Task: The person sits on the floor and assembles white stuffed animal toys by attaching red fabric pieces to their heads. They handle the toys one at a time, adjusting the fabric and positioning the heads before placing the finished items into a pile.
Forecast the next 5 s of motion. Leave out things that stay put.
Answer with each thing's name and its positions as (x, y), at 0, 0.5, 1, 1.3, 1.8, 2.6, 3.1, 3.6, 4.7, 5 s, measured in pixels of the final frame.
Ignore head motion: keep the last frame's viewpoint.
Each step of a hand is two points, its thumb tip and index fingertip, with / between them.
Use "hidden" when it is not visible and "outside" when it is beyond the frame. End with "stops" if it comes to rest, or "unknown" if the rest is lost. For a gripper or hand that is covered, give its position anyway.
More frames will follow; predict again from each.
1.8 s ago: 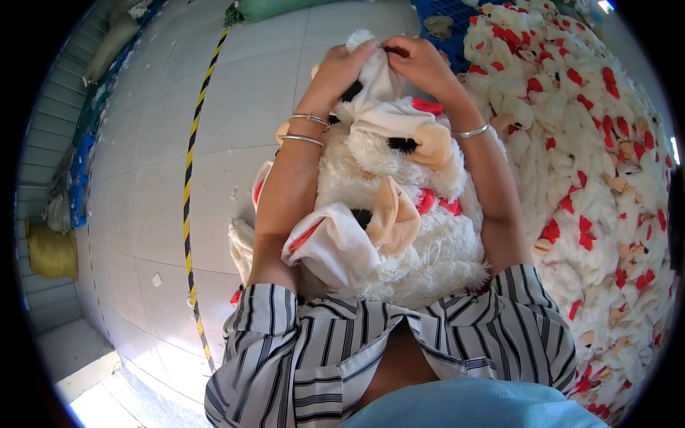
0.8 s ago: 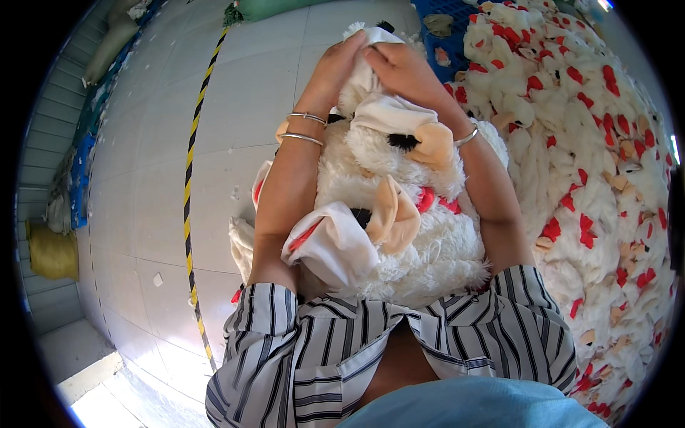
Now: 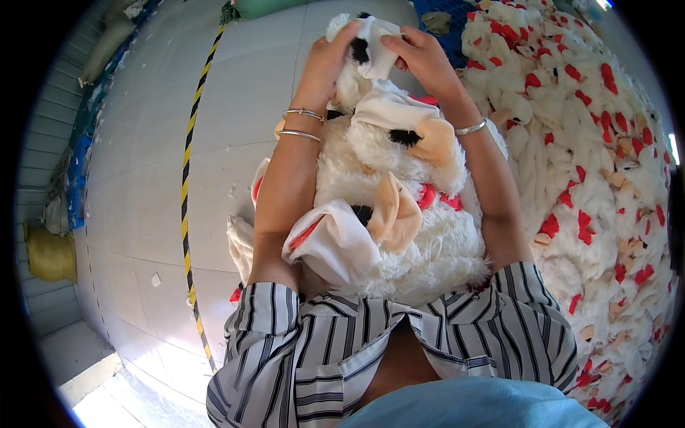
white plush lamb toy skin: (364, 62) (366, 64) (365, 54) (394, 60) (434, 40) hidden hidden hidden hidden hidden
white plush lamb toy skin: (398, 139) (398, 139) (398, 139) (398, 139) (398, 139) (405, 141) (440, 44) (344, 43) (396, 82) (417, 77)
left hand: (356, 27)/(363, 36) (358, 28)/(362, 46) (331, 28)/(332, 34) (385, 57)/(382, 64) (332, 20)/(344, 19) (366, 34)/(377, 40) (381, 33)/(383, 27) (341, 29)/(350, 25) (351, 26)/(356, 23) (352, 27)/(351, 26)
right hand: (386, 42)/(388, 50) (381, 67)/(371, 54) (433, 23)/(423, 28) (449, 17)/(437, 22) (491, 21)/(484, 13) (415, 130)/(413, 117) outside (363, 55)/(362, 53) (455, 14)/(447, 25) (471, 16)/(459, 22)

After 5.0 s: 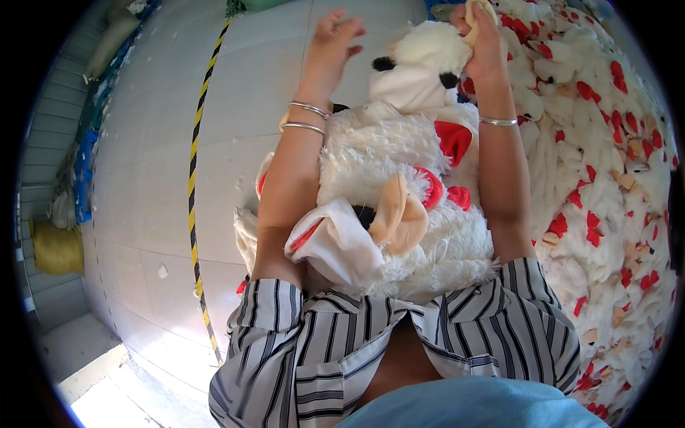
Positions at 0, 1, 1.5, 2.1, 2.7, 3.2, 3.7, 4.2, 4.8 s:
white plush lamb toy skin: (423, 70) (399, 71) (367, 69) (355, 68) (375, 58) (406, 56) (413, 45) (401, 53) (423, 57)
left hand: (355, 18)/(354, 17) (354, 24)/(336, 19) (336, 17)/(350, 23) (339, 23)/(359, 27) (341, 18)/(346, 27) (398, 52)/(392, 49) (397, 50)/(394, 38) (380, 52)/(367, 40) (422, 71)/(408, 39)
right hand: (479, 8)/(466, 13) outside/(437, 9) (384, 41)/(391, 45) (360, 67)/(355, 67) (399, 37)/(392, 35) (465, 7)/(453, 13) (447, 8)/(434, 7) (413, 39)/(409, 35) (416, 40)/(417, 22)

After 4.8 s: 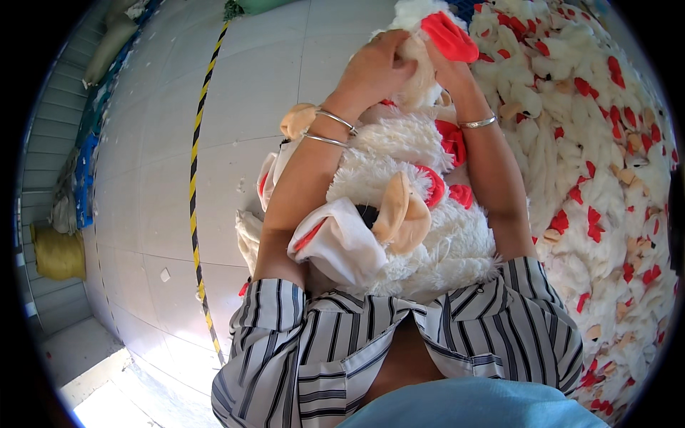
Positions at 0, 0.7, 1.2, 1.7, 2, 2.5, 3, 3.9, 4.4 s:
white plush lamb toy skin: (420, 56) (408, 65) (416, 62) (392, 66) (386, 73) (388, 66) (395, 71) stops
left hand: (419, 69)/(404, 38) (392, 66)/(386, 59) (367, 74)/(365, 57) (326, 26)/(325, 16) (333, 41)/(340, 38) (328, 30)/(343, 19) (390, 45)/(389, 41) (384, 38)/(380, 38) (374, 34)/(376, 32)
right hand: (412, 40)/(413, 21) (409, 39)/(420, 11) (498, 20)/(493, 15) (474, 23)/(469, 16) (447, 42)/(443, 34) (441, 34)/(433, 34) (422, 33)/(415, 29) (419, 30)/(425, 31) (412, 39)/(416, 33)

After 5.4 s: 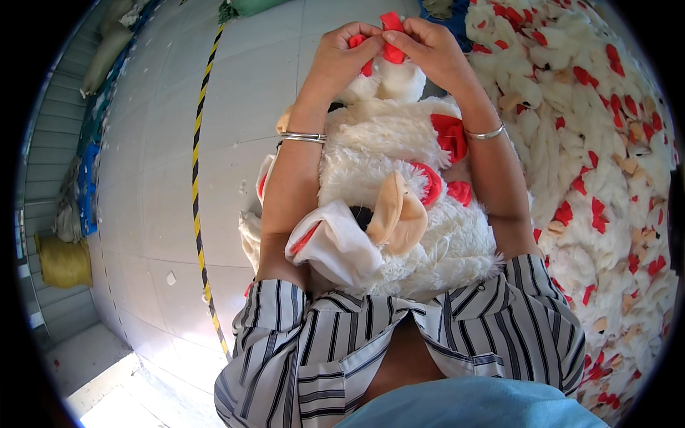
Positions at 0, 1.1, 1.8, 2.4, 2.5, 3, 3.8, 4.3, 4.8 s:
white plush lamb toy skin: (387, 77) (389, 78) (367, 75) (372, 73) (365, 70) (376, 74) (380, 74) (394, 53) (445, 36)
left hand: (382, 39)/(385, 39) (381, 43)/(385, 42) (340, 10)/(351, 19) (356, 21)/(364, 27) (348, 18)/(356, 23) (373, 22)/(378, 30) (360, 25)/(363, 26) (262, 13)/(268, 2) (332, 7)/outside
right hand: (388, 39)/(403, 44) (417, 30)/(409, 21) (372, 54)/(372, 50) (395, 35)/(389, 36) (395, 35)/(392, 33) (386, 41)/(389, 37) (395, 44)/(401, 47) (504, 19)/(501, 19) (498, 45)/(500, 44)

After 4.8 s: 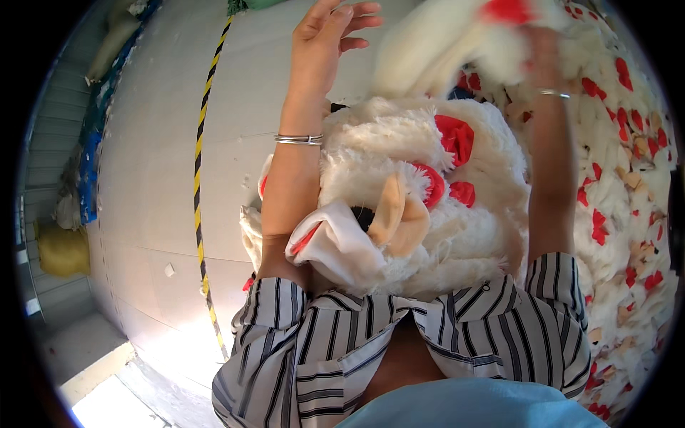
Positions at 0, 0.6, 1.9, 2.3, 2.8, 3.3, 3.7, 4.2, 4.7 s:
white plush lamb toy skin: (383, 124) (374, 128) (392, 23) (407, 64) (392, 66) (397, 66) (376, 65) (388, 82) (358, 82)
left hand: (345, 4)/outside (356, 12)/(369, 8) (372, 28)/(373, 16) (386, 31)/(388, 20) (384, 36)/(384, 29) (308, 7)/(302, 24) (287, 18)/(282, 21) (385, 77)/(380, 66) (353, 48)/(339, 59)
right hand: (508, 53)/(509, 52) (378, 143)/(385, 138) (423, 18)/(412, 15) (403, 34)/(390, 27) (401, 27)/(395, 26) (480, 22)/(471, 30) (472, 14)/(465, 27) (427, 8)/(424, 19) (455, 11)/(450, 17)

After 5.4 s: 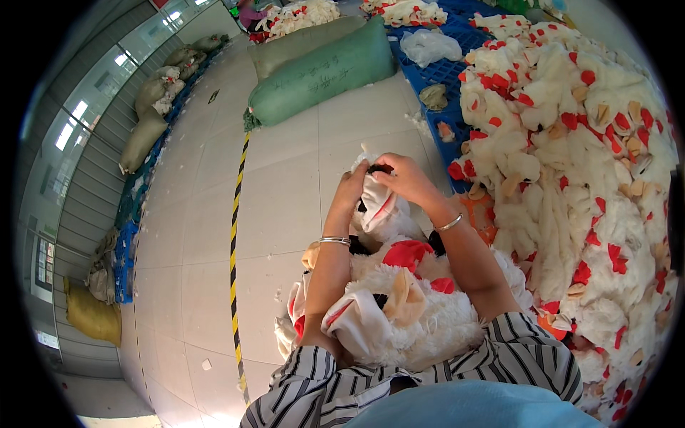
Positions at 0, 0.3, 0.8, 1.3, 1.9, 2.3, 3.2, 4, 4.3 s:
white plush lamb toy skin: (383, 203) (389, 199) (373, 201) (369, 195) (367, 196) (370, 193) (370, 184) (400, 175) (361, 189)
left hand: (364, 163)/(365, 173) (384, 175)/(387, 178) (357, 160)/(370, 163) (339, 159)/(351, 161) (344, 157)/(357, 157) (367, 164)/(372, 162) (339, 147)/(354, 146) (383, 179)/(376, 159) (301, 165)/(301, 159)
right hand: (378, 174)/(380, 170) (400, 152)/(406, 150) (361, 183)/(377, 182) (399, 146)/(400, 159) (378, 173)/(380, 168) (381, 175)/(377, 186) (389, 179)/(389, 178) (398, 164)/(400, 171) (418, 184)/(419, 180)

